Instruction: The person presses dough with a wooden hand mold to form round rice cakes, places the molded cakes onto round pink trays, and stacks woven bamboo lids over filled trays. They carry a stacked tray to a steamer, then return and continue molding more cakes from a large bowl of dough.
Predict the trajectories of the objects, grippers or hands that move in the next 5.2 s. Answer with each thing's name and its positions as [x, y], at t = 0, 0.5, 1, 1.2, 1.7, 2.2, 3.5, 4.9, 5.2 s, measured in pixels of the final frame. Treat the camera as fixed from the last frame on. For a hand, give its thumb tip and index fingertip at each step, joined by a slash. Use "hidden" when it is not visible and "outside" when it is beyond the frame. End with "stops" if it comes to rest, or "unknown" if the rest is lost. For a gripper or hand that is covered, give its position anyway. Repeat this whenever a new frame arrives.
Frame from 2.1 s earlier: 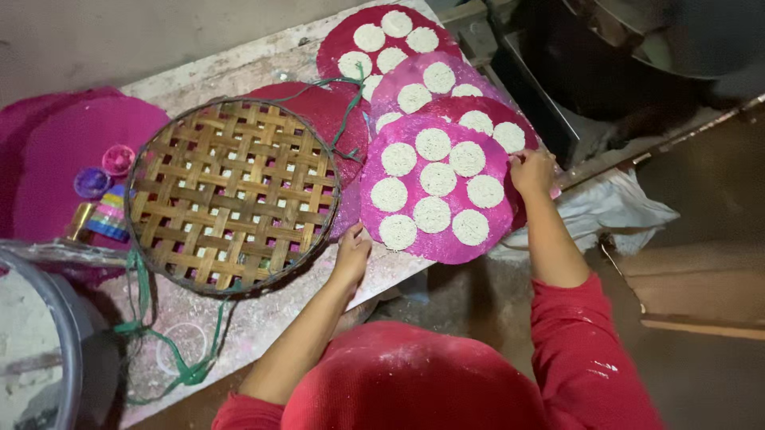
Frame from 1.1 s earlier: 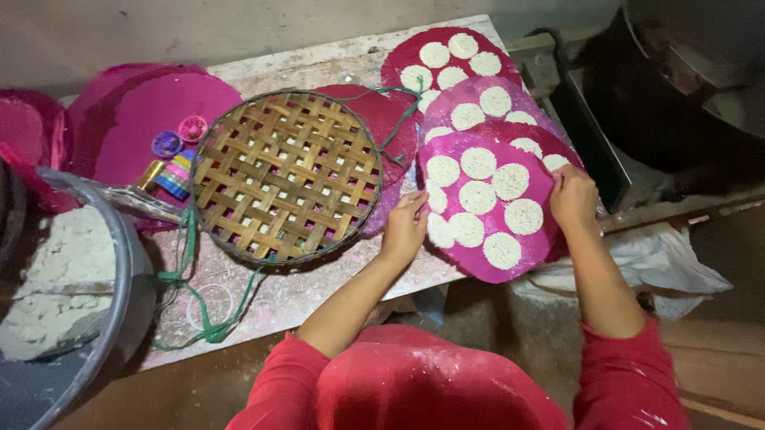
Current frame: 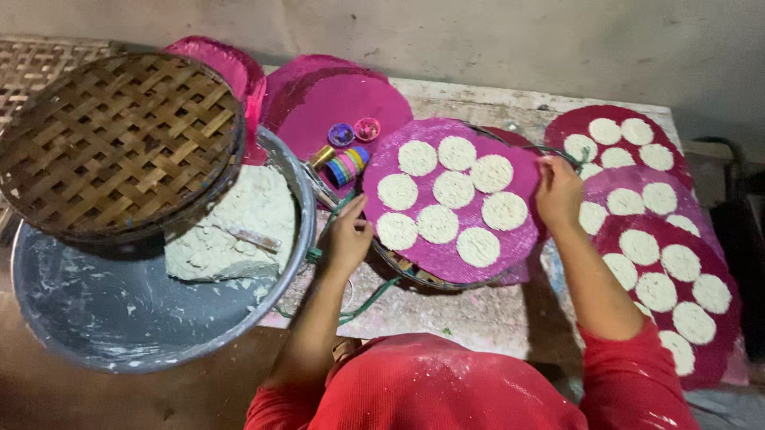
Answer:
bright pink mesh mat with rice cakes: [453, 198] [471, 192] [471, 192] [471, 192] [471, 192] [471, 192] [471, 192] hidden hidden
round woven bamboo tray: [119, 141] [119, 141] [119, 141] [119, 141] [119, 141] [119, 141] [177, 124] [466, 214] [396, 201]
violet plastic cup: [341, 135] [341, 135] [342, 127] [342, 124] [400, 152] [416, 153] [401, 154] hidden hidden
deep pink plastic cup: [367, 128] [367, 119] [337, 130] [348, 112] [417, 142] [468, 260] [462, 253] hidden hidden
blue plastic cup: [337, 173] [337, 173] [337, 173] [349, 169] [350, 159] [356, 177] stops
left hand: [365, 223]/[365, 196] [376, 166]/[375, 144] [360, 163]/[347, 145] [360, 165]/[349, 151] [359, 164]/[355, 152] [440, 186]/[444, 173] [90, 187]/[64, 211] [401, 241]/[392, 231] [426, 245]/[403, 227]
right hand: [545, 167]/[544, 160] [363, 112]/[356, 87] [334, 123]/[322, 102] [341, 114]/[333, 87] [416, 156]/[412, 116] [484, 248]/[493, 204] [499, 162]/[503, 152] [570, 259]/[583, 249] [614, 284]/[637, 264]

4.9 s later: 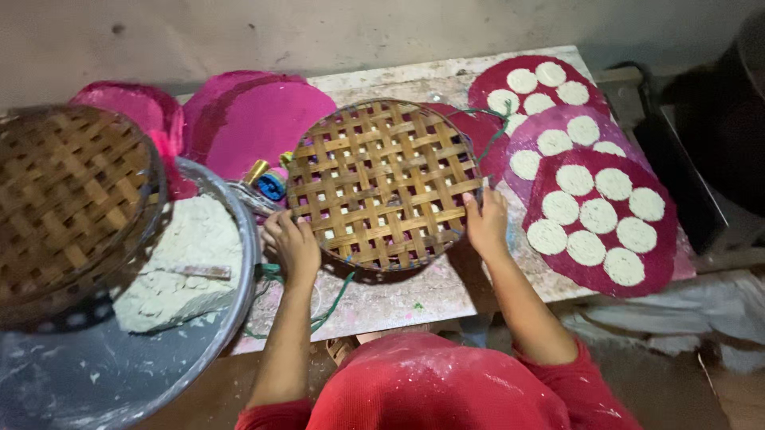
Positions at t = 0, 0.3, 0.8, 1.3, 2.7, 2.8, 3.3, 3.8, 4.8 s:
dark red mesh mat with nine rice cakes: [599, 219] [599, 219] [606, 222] [603, 211] [383, 152] [383, 152] [383, 152] [380, 132] [390, 133]
round woven bamboo tray: [385, 183] [336, 192] stops
blue plastic cup: [271, 186] [271, 186] [271, 186] [271, 186] [271, 186] [271, 186] [271, 186] [271, 186] [264, 148]
left hand: [302, 223]/[291, 215] [316, 219]/[289, 207] [564, 227]/[562, 216] [553, 203]/[541, 197] [288, 198]/[272, 184] [289, 199]/[279, 183] [293, 191]/[277, 174] [298, 190]/[279, 175] [282, 213]/[274, 197]
right hand: [467, 196]/[479, 184] [512, 209]/[529, 184] [728, 212]/[727, 216] [715, 184]/[722, 185] [478, 144]/[476, 143] [473, 152]/[471, 154] [409, 115]/[407, 101] [293, 162]/[281, 160] [239, 131]/[234, 126]

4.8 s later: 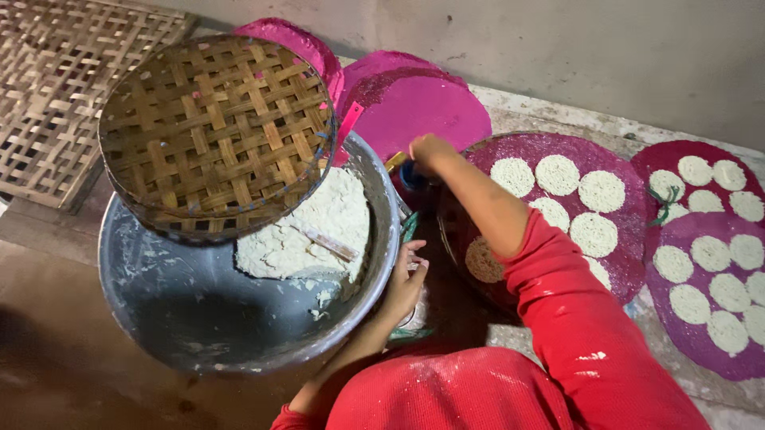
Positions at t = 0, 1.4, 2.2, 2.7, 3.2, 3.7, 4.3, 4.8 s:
round woven bamboo tray: [215, 127] [215, 127] [215, 127] [215, 127] [215, 127] [232, 132] [275, 88] [604, 238]
blue plastic cup: [412, 174] [529, 235] [572, 310] stops
pale pink plastic cup: hidden [439, 277] [564, 276] [656, 227] [646, 219] [646, 219] [646, 219] hidden
neon pink plastic cup: hidden hidden [500, 292] [480, 275] [425, 168] stops
left hand: [427, 264]/[424, 245] [432, 285]/[446, 266] [518, 304]/[521, 278] [495, 284]/[495, 255] [445, 306]/[459, 275] [347, 359]/[370, 309] [426, 361]/[440, 319] [506, 260]/[483, 232]
right hand: [415, 167]/[412, 158] [559, 235]/[546, 224] [576, 313]/[577, 262] [636, 235]/[682, 208] [438, 152]/[429, 149] [315, 101]/[330, 92] [446, 35]/[455, 21] [757, 279]/[762, 250]

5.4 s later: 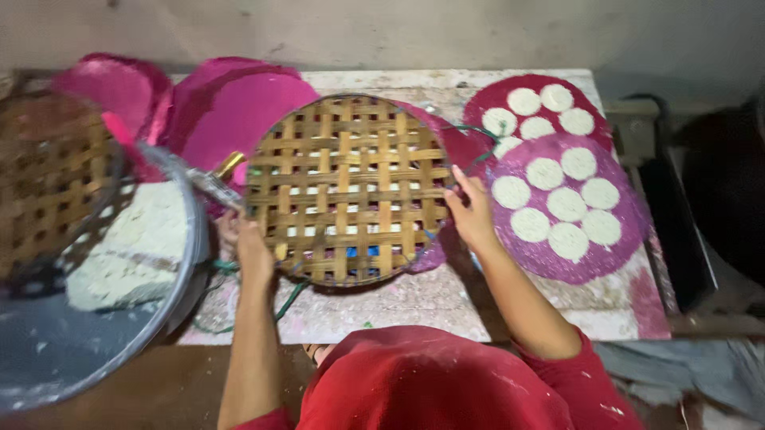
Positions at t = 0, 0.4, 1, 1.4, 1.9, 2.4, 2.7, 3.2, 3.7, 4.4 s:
light purple mesh mat with rice cakes: [567, 205] [559, 207] [568, 208] [579, 202] [477, 116] [364, 152] stops
round woven bamboo tray: [347, 189] [305, 245] stops
olive green plastic cup: [170, 161] [170, 161] [170, 161] [170, 161] [170, 161] [170, 161] [170, 161] [208, 133] [197, 110] [235, 123]
left hand: [254, 222]/[241, 206] [460, 213]/[467, 188] [512, 167]/[500, 158] [523, 169]/[520, 163] [365, 90]/[356, 81] [244, 166]/[240, 163] [254, 249]/[252, 246] [224, 260]/[225, 253] [235, 242]/[242, 234] [235, 211]/[230, 197]
right hand: [447, 194]/[454, 167] [621, 195]/[637, 185] [671, 209]/[679, 210] [692, 187]/[693, 186] [608, 47]/[610, 47] [447, 99]/[448, 98] [333, 70]/[331, 55] [234, 137]/[235, 136] [241, 107]/[234, 105] [260, 123]/[250, 115]

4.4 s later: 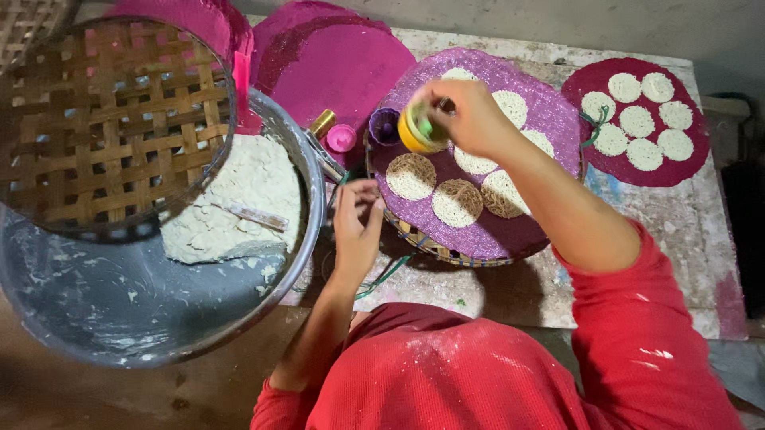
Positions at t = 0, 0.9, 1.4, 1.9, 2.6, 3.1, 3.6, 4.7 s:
round woven bamboo tray: [114, 122] [114, 122] [114, 122] [114, 122] [114, 122] [114, 122] hidden [505, 109]
olive green plastic cup: [424, 121] [587, 129] [577, 121] [577, 121] [577, 121] [577, 121] [577, 121] hidden
orange-yellow plastic cup: [414, 134] [447, 290] [444, 287] [471, 293] [489, 242] [489, 242] [489, 242] hidden
left hand: [380, 203]/[375, 188] [440, 286]/[444, 274] [446, 305]/[462, 276] [474, 318]/[480, 284] [126, 235]/[111, 225] [41, 274]/[52, 257] unknown
right hand: [424, 117]/[415, 108] [604, 122]/[611, 114] [608, 143]/[619, 119] [489, 267]/[484, 258] [540, 211]/[549, 208] [564, 177]/[570, 173] [560, 191]/[568, 187] [672, 164]/[685, 116]

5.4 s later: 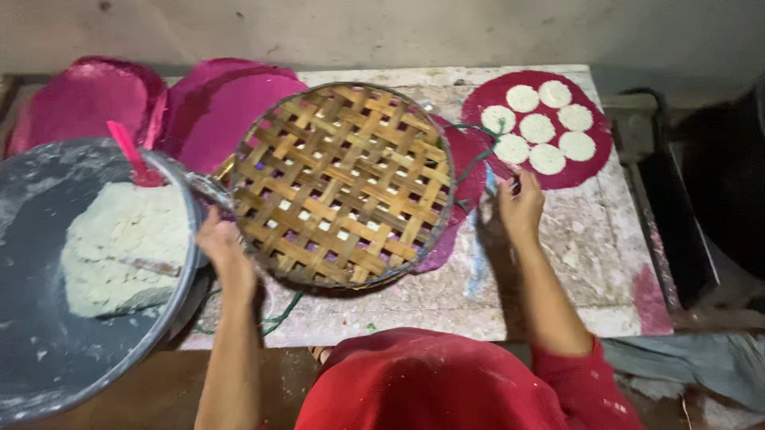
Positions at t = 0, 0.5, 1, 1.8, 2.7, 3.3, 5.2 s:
dark red mesh mat with eight rice cakes: [537, 128] [543, 133] [580, 258] [615, 209] [360, 151] [360, 151] [723, 51]
round woven bamboo tray: [342, 184] [342, 184] [342, 184] [342, 184] [342, 184] [342, 184] [674, 163]
left hand: [225, 225]/[213, 212] [338, 283]/[329, 264] [524, 250]/[531, 242] [518, 149]/[509, 147] [293, 283]/[277, 268] [224, 305]/[213, 298] unknown
right hand: [498, 183]/[507, 167] [540, 177]/[543, 176] [640, 328]/[643, 320] outside [483, 140]/[477, 128] [506, 130]/[503, 125] outside

